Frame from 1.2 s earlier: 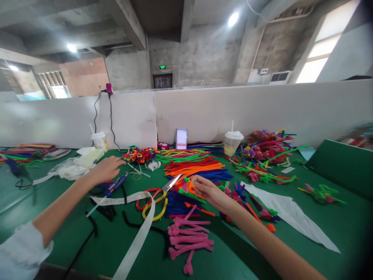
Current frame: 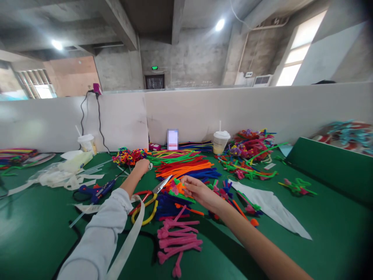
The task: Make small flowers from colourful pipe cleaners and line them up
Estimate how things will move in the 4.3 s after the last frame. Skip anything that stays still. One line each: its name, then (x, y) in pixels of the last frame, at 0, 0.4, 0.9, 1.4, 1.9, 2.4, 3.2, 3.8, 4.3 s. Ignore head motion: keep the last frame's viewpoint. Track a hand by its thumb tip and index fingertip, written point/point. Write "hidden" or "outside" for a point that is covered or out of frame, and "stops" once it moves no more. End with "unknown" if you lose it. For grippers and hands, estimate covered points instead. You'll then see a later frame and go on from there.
orange, pink and green pipe cleaner flower: (178, 187) (178, 186) (179, 187) (178, 189) (178, 189) (179, 190) (179, 190) (179, 191) (180, 198)
left hand: (151, 166)/(150, 163) (159, 166)/(160, 167) (168, 187)/(170, 187) (170, 189)/(172, 190) (171, 191)/(173, 191) (172, 191)/(171, 193) (172, 193)/(174, 193) (170, 192)/(172, 192) (173, 191)/(174, 195)
right hand: (184, 184)/(184, 185) (182, 184)/(183, 185) (182, 186)/(183, 187) (181, 188)/(181, 189) (181, 189)/(181, 189) (180, 189)/(181, 189) (180, 189)/(181, 190) (181, 189)/(182, 190) (182, 192)/(181, 191)

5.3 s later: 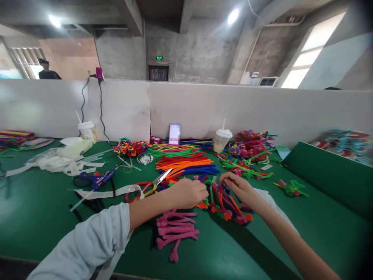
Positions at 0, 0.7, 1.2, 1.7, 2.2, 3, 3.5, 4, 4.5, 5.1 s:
bouquet of pipe cleaner flowers: (220, 199) (220, 199) (218, 200) (217, 201) (215, 201) (215, 199) (218, 182) (195, 150) (188, 144) (185, 143)
left hand: (201, 197)/(201, 197) (190, 176)/(203, 174) (192, 173)/(198, 177) (189, 176)/(198, 179) (190, 186)/(204, 188) (194, 190)/(206, 196) (198, 187)/(204, 185) (190, 155)/(192, 151) (185, 151)/(187, 147) (189, 154)/(189, 151)
right hand: (224, 179)/(221, 182) (224, 188)/(210, 187) (227, 195)/(209, 197) (222, 198)/(208, 197) (226, 194)/(209, 192) (222, 193)/(211, 194) (217, 175)/(213, 172) (193, 158)/(193, 161) (190, 154)/(184, 150) (187, 155)/(182, 157)

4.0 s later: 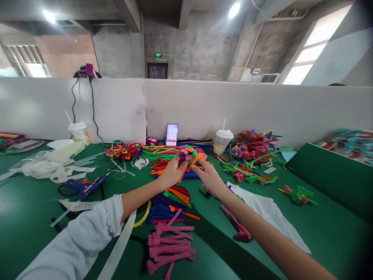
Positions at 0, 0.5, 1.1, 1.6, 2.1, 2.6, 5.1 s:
bouquet of pipe cleaner flowers: (191, 157) (184, 150) (180, 149) (171, 147) (180, 152) (191, 153) (208, 168)
purple, pink and green pipe cleaner flower: hidden hidden hidden (208, 187) (210, 187) (209, 160) hidden
left hand: (186, 161)/(188, 156) (181, 157)/(183, 151) (186, 159)/(186, 156) (176, 154)/(175, 155) (185, 160)/(183, 160) (197, 162)/(194, 167) (214, 171)/(214, 170)
right hand: (190, 165)/(190, 167) (186, 160)/(180, 156) (183, 161)/(178, 162) (208, 178)/(209, 182) (220, 183)/(213, 183) (208, 166)/(209, 170) (216, 171)/(210, 162)

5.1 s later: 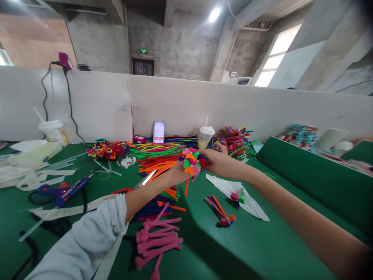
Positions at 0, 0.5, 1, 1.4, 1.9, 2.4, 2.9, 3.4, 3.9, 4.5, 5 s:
bouquet of pipe cleaner flowers: (191, 162) (174, 156) (177, 161) (181, 162) (179, 161) (164, 163) (161, 162) (171, 164) (157, 158) (152, 141) (146, 132)
pink and green pipe cleaner flower: (237, 196) (237, 196) (244, 171) (250, 149) (203, 155) hidden hidden hidden hidden hidden hidden
orange, pink and blue pipe cleaner flower: (223, 215) (223, 215) (223, 215) (223, 215) (223, 215) (222, 215) (221, 215) (184, 184) (173, 160) hidden hidden
orange pipe cleaner with heart tip: hidden hidden hidden hidden hidden hidden hidden hidden hidden (161, 151) (171, 155)
left hand: (198, 164)/(197, 164) (188, 160)/(188, 164) (191, 167)/(187, 172) (196, 173)/(191, 179) (194, 165)/(194, 171) (180, 167)/(180, 167) (175, 166)/(172, 166) (178, 175)/(174, 176) (163, 164)/(164, 162) (162, 143)/(160, 145) (156, 136)/(154, 136)
right hand: (199, 164)/(194, 156) (243, 180)/(236, 184) unknown

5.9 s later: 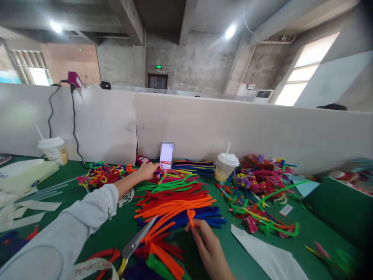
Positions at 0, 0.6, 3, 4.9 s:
bouquet of pipe cleaner flowers: (157, 172) (156, 174) (135, 222) (137, 279)
orange pipe cleaner with heart tip: (191, 217) (189, 217) hidden (155, 193)
pile of long orange, red and blue pipe cleaners: (178, 205) (178, 205) (173, 205) (168, 182)
left hand: (155, 175)/(157, 169) (153, 178)/(155, 172) (124, 239)/(127, 240) outside/(150, 266)
right hand: (192, 226)/(188, 231) (193, 227)/(189, 233) (169, 222)/(166, 200) (160, 184)/(165, 179)

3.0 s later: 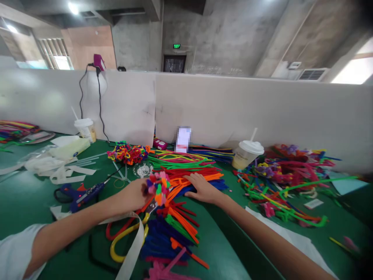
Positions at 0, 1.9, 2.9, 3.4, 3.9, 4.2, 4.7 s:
bouquet of pipe cleaner flowers: (157, 188) (160, 227) (169, 189) (173, 176) (180, 194) (191, 212) (191, 227)
orange pipe cleaner with heart tip: hidden (171, 171) (175, 193) (188, 237) (202, 217) hidden hidden
pile of long orange, red and blue pipe cleaners: (189, 181) (184, 161) stops
bunch of short orange, red and green pipe cleaners: (181, 220) (181, 220) (181, 220) (181, 220) (181, 220) (205, 234) (208, 244)
left hand: (149, 199)/(152, 200) (157, 237)/(171, 220) unknown
right hand: (185, 194)/(182, 177) (176, 164)/(181, 160) (184, 196)/(173, 194) (188, 227)/(176, 223) (208, 211)/(196, 207) (206, 217)/(202, 219) (211, 230)/(205, 235)

